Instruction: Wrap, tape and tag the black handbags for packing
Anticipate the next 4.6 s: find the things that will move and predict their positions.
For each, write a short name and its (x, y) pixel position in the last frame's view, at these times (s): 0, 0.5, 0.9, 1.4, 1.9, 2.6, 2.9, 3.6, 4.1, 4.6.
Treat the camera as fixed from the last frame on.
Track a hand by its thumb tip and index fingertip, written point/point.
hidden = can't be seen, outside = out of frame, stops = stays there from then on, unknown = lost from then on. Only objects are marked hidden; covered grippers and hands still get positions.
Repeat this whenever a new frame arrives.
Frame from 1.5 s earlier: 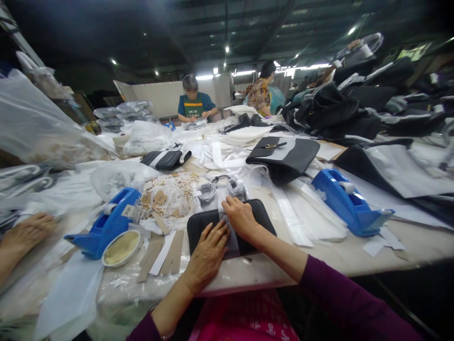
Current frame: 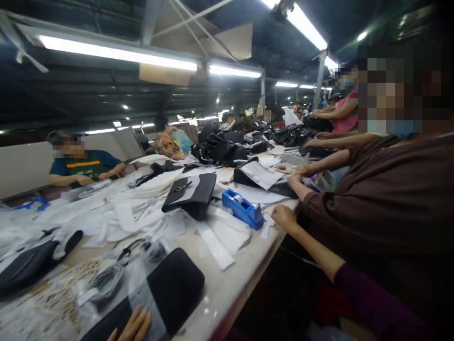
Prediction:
right hand: (271, 218)/(270, 220) (144, 291)/(153, 292) (131, 300)/(140, 299) (131, 294)/(120, 298) (163, 224)/(155, 225) (251, 202)/(251, 198) (263, 211)/(263, 212) (146, 291)/(152, 295) (126, 307)/(136, 305) (122, 305)/(120, 302)

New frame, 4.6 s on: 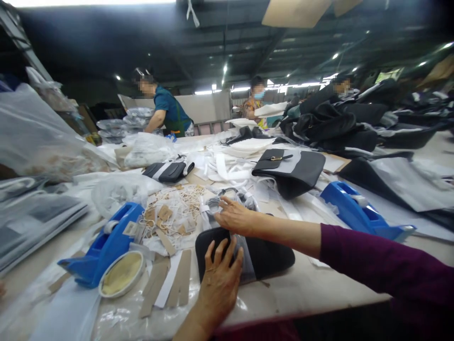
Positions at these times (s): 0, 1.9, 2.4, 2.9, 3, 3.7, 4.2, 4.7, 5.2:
black handbag with white wrapping band: (243, 250) (239, 237) (242, 256) stops
brown hang tag with string: hidden hidden hidden hidden hidden hidden hidden (151, 195) (205, 192)
left hand: (241, 269)/(245, 251) (201, 241)/(203, 230) (167, 208)/(169, 207) (162, 216)/(173, 215) (161, 218)/(170, 218) (158, 218)/(167, 216) (152, 193)/(150, 195) (145, 174)/(142, 176) (183, 169)/(188, 170)

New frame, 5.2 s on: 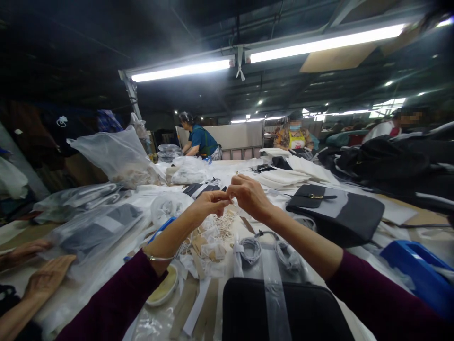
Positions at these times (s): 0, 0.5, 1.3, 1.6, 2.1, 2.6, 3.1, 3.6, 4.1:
brown hang tag with string: (246, 224) (233, 230) (260, 224) (275, 244) (313, 229) (301, 225) (291, 221) (284, 219) (278, 219)
left hand: (232, 202)/(233, 202) (246, 199)/(239, 203) (252, 186)/(254, 189) (290, 203)/(285, 202) (274, 196)/(275, 191) (276, 239)/(276, 240) (271, 236)/(272, 239) (277, 225)/(275, 228) (271, 220)/(262, 214)
right hand: (232, 193)/(231, 200) (242, 217)/(237, 205) (264, 236)/(256, 217) (276, 233)/(266, 218) (299, 200)/(292, 204) (278, 234)/(280, 233) (280, 235)/(278, 235) (285, 221)/(278, 217) (280, 222)/(282, 225)

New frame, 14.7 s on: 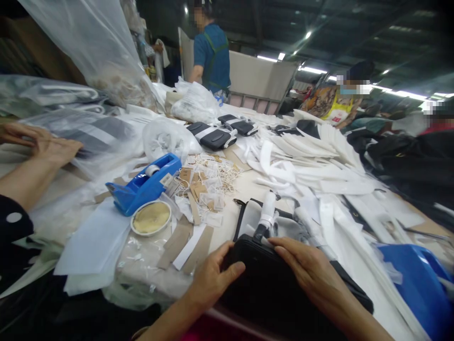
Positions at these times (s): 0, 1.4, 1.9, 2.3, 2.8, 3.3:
black handbag with gold clasp: (287, 279) (279, 269) (289, 276) (290, 277) (291, 277) (290, 273)
left hand: (243, 263)/(243, 253) (242, 259)/(251, 261) (243, 237)/(240, 229) (248, 241)/(248, 240) (237, 252)/(249, 244) (242, 250)/(249, 243)
right hand: (279, 247)/(265, 242) (239, 264)/(238, 262) (241, 271)/(240, 273) (241, 271)/(240, 273) (242, 270)/(241, 272) (244, 268)/(242, 269)

